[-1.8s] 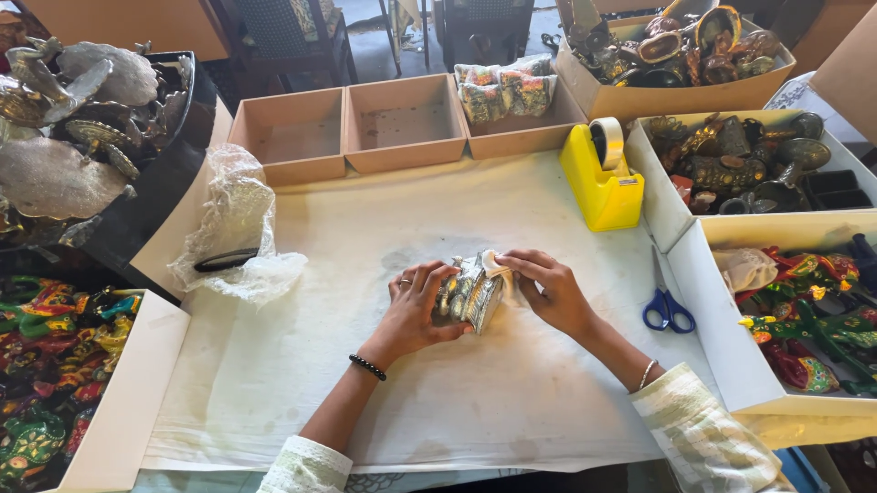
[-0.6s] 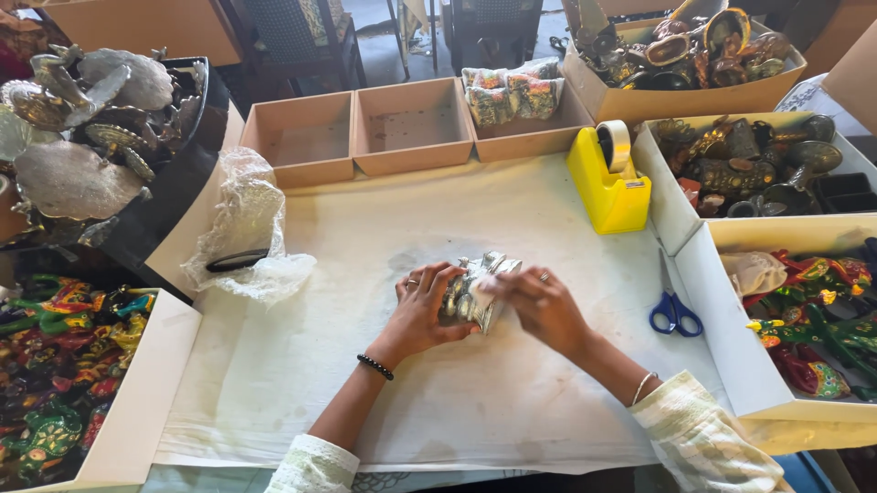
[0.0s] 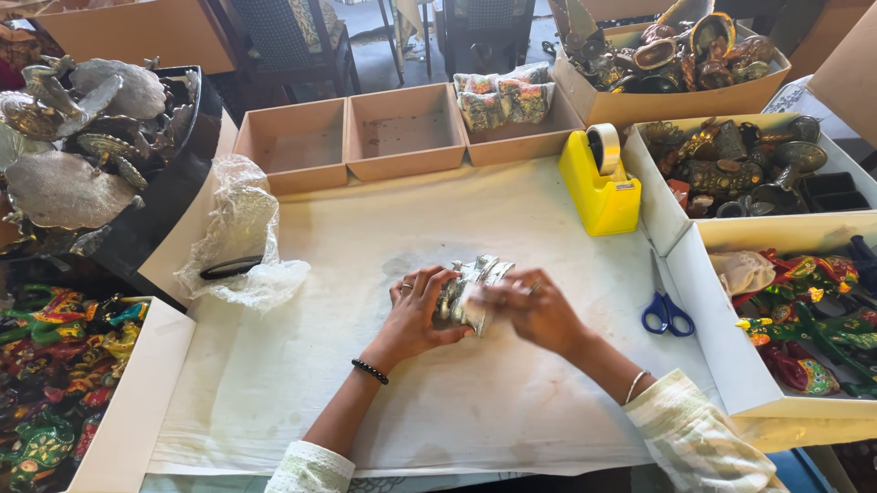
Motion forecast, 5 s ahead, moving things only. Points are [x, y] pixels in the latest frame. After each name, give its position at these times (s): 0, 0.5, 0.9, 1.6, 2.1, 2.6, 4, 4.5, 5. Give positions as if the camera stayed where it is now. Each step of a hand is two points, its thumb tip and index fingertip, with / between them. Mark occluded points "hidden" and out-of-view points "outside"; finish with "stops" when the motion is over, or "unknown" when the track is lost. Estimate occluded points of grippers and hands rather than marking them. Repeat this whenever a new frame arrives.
small white polishing cloth: [476, 294] [466, 322] [485, 288] [471, 318] [464, 330] [469, 329] [478, 294] [467, 324] [492, 263]
right hand: [504, 308]/[471, 304] [493, 334]/[462, 331] [520, 297]/[483, 283] [502, 321]/[469, 322] [500, 328]/[469, 331] [497, 325]/[471, 331] [506, 302]/[471, 301] [497, 328]/[465, 331] [529, 279]/[493, 260]

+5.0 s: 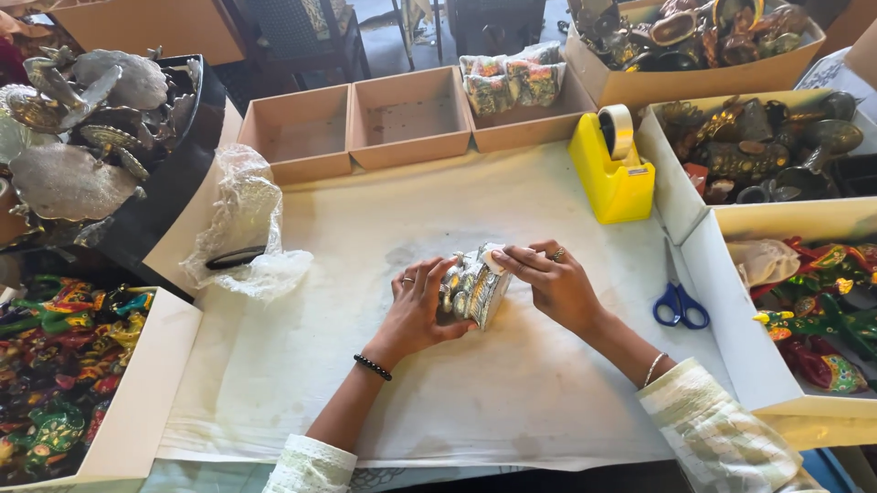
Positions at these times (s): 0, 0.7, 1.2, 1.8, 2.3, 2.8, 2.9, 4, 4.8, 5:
silver and gold metal figurine: [469, 288] [470, 287] [464, 286] [468, 283] [473, 282] [468, 285] [468, 285] [476, 288] [502, 311] [503, 311]
small white polishing cloth: [493, 257] [497, 262] [485, 276] [478, 279] [472, 309] [499, 259] [492, 280] [544, 252] [527, 252] [522, 255]
left hand: [473, 332]/[453, 262] [471, 332]/[459, 268] [473, 329]/[459, 268] [471, 329]/[461, 266] [469, 330]/[460, 267] [473, 328]/[459, 266] [472, 329]/[459, 267] [484, 332]/[462, 277] [497, 360]/[493, 340] [499, 358]/[496, 339]
right hand: [532, 274]/[494, 254] [535, 275]/[494, 259] [523, 284]/[478, 278] [520, 294]/[475, 288] [505, 311]/[470, 313] [519, 272]/[500, 255] [513, 284]/[495, 273] [540, 257]/[555, 251] [541, 270]/[516, 255] [540, 276]/[513, 261]

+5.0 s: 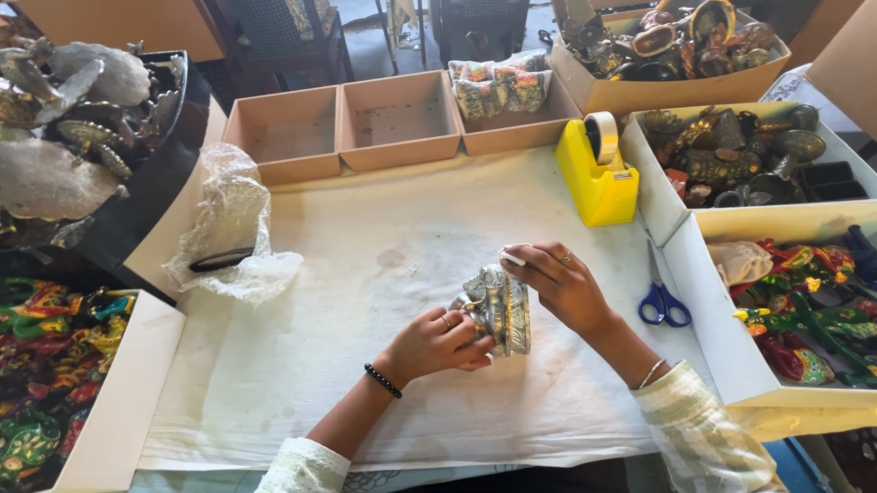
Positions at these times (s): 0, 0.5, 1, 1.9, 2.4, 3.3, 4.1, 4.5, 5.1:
silver and gold metal figurine: [493, 311] [484, 309] [444, 272] [486, 310] [476, 303] [472, 297] [466, 280] stops
small white polishing cloth: [513, 256] [496, 277] [479, 315] [485, 276] [495, 279] [518, 275] [516, 294] stops
left hand: [490, 358]/[488, 339] [478, 323]/[464, 299] [439, 288]/[425, 266] [478, 335]/[483, 287] [473, 330]/[472, 277] [456, 328]/[473, 284] [463, 302]/[471, 284] [448, 297]/[456, 282] [456, 302]/[464, 284]
right hand: [529, 276]/[504, 261] [526, 299]/[493, 287] [504, 330]/[492, 331] [509, 289]/[488, 271] [511, 290]/[495, 274] [522, 275]/[515, 275] [512, 298]/[481, 260] stops

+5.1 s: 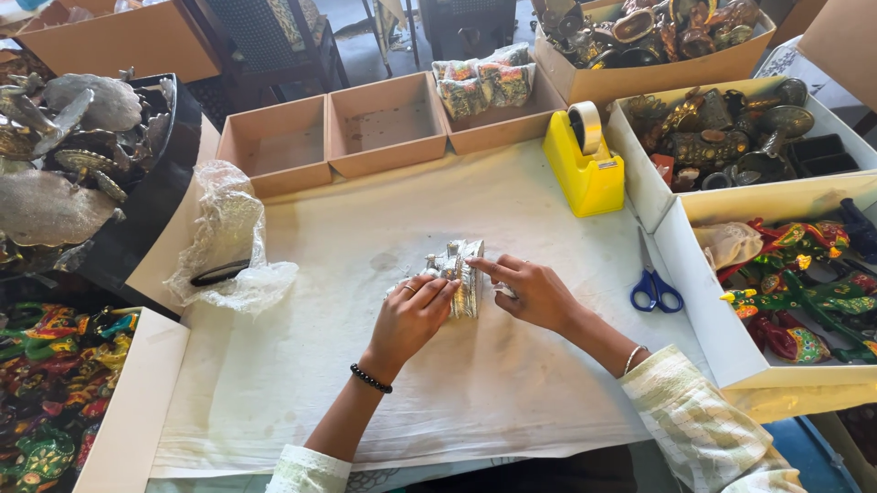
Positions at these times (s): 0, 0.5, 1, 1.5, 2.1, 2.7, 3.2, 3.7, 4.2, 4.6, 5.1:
silver and gold metal figurine: [454, 278] [452, 278] [439, 283] [439, 283] [452, 279] [470, 287] [452, 280] [472, 282] [455, 274] [467, 280] [448, 275]
small white polishing cloth: [503, 288] [501, 287] [500, 287] [499, 288] [488, 286] [525, 248] [484, 310] [515, 253] [484, 276] [501, 248] [478, 264]
left hand: [449, 299]/[454, 281] [441, 294]/[443, 279] [320, 254]/[316, 236] [267, 255]/[258, 255] [455, 315]/[438, 264] [465, 333]/[462, 288] [461, 323]/[440, 270] [466, 327]/[467, 288] [461, 322]/[442, 271] [465, 324]/[461, 286] [460, 316]/[434, 267]
right hand: [501, 291]/[467, 258] [501, 289]/[466, 257] [500, 291]/[465, 257] [498, 292]/[463, 259] [497, 302]/[493, 284] [510, 251]/[513, 241] [491, 318]/[474, 303] [513, 265]/[513, 246] [489, 293]/[483, 276] [496, 270]/[495, 239] [478, 293]/[474, 260]

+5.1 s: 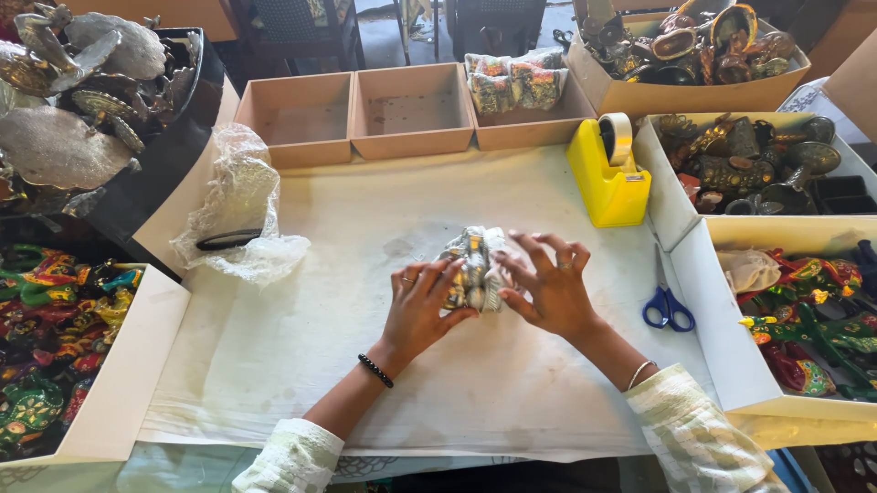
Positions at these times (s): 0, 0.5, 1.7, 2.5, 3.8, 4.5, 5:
silver and gold metal figurine: [469, 271] [480, 273] [460, 274] [464, 278] [445, 253] [452, 258] [472, 273]
small white polishing cloth: [502, 263] [514, 257] [485, 257] [489, 249] [479, 263] [485, 263] [501, 253]
left hand: [476, 313]/[455, 261] [482, 321]/[475, 275] [468, 310]/[436, 267] [484, 324]/[444, 245] [473, 292]/[415, 237] [472, 303]/[424, 236] [478, 309]/[449, 246]
right hand: [499, 292]/[498, 259] [508, 283]/[527, 273] [490, 296]/[485, 261] [500, 293]/[496, 260] [484, 308]/[482, 258] [486, 305]/[485, 257] [491, 294]/[498, 243]

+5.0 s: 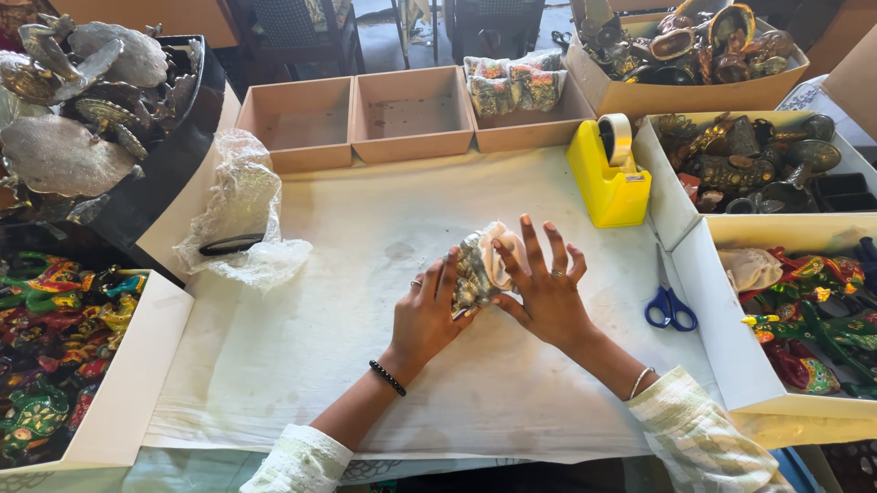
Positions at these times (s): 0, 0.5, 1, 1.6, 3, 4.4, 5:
silver and gold metal figurine: [471, 274] [445, 253] [461, 261] [470, 277] [468, 266] [520, 311] [525, 322]
small white polishing cloth: [500, 253] [484, 264] [490, 261] [503, 252] [497, 258] [541, 301] [504, 294]
left hand: [478, 309]/[448, 247] [470, 290]/[410, 236] [477, 308]/[443, 237] [469, 313]/[469, 258] [462, 304]/[447, 245] [488, 316]/[535, 345] [487, 336]/[542, 357]
right hand: [491, 294]/[497, 243] [485, 311]/[481, 264] [488, 303]/[490, 254] [494, 291]/[505, 238] [490, 297]/[497, 247] [524, 276]/[518, 282] [487, 273]/[479, 274]

